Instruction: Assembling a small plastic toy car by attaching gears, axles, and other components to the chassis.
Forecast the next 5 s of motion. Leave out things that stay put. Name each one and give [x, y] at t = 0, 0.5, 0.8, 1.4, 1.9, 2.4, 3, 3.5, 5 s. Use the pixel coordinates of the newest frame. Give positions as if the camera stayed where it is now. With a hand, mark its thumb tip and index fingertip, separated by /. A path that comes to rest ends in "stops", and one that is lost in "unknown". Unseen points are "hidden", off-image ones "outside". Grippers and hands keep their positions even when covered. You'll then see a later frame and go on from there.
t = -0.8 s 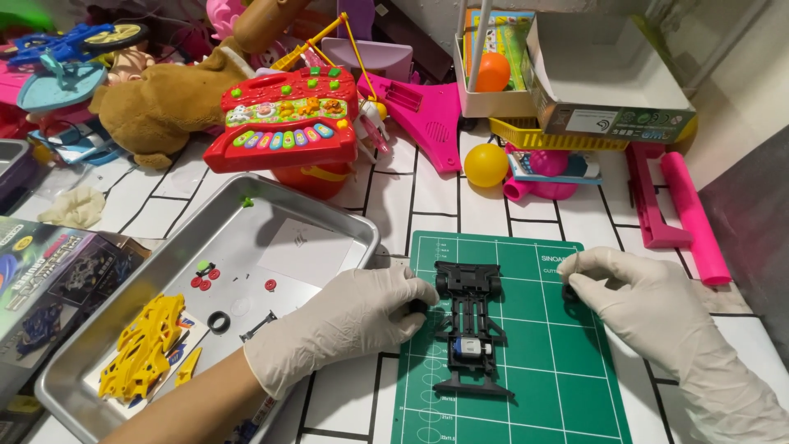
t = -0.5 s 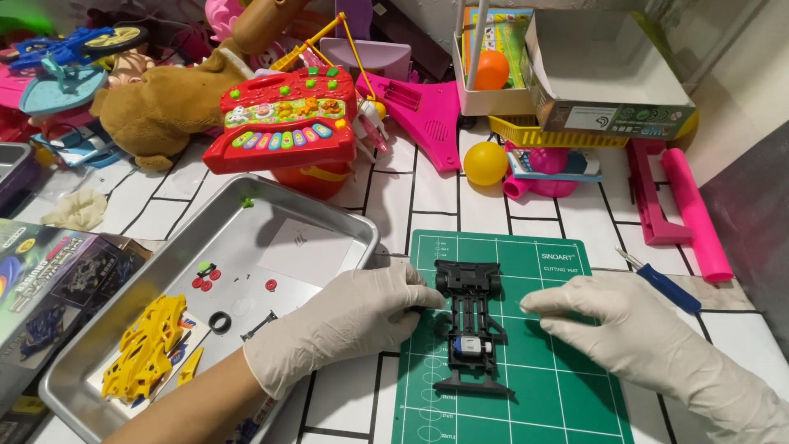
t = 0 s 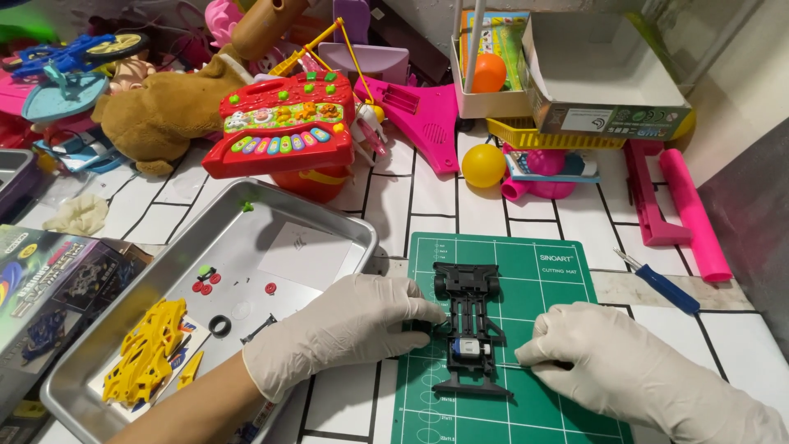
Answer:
black wheel with metal axle: [555, 365] [548, 368] [546, 367] [541, 365] [519, 361] [514, 357] [509, 357] [505, 358] [501, 357]
small black wheel: [418, 326] [425, 339] [433, 354] [435, 351] [438, 351] [437, 348] stops
left hand: [418, 339]/[439, 316] [429, 353]/[439, 319] [439, 366]/[456, 330] [440, 367]/[456, 330] [439, 367]/[455, 335] [438, 363]/[454, 329] [438, 364]/[446, 331] [415, 362]/[437, 347] [424, 365]/[440, 338]
right hand: [538, 367]/[525, 374] [523, 373]/[510, 370] [515, 368]/[502, 365] [547, 385]/[514, 358] [515, 384]/[493, 351] [511, 379]/[492, 348] [505, 377]/[492, 347] [504, 373]/[488, 348] [502, 371]/[485, 349]

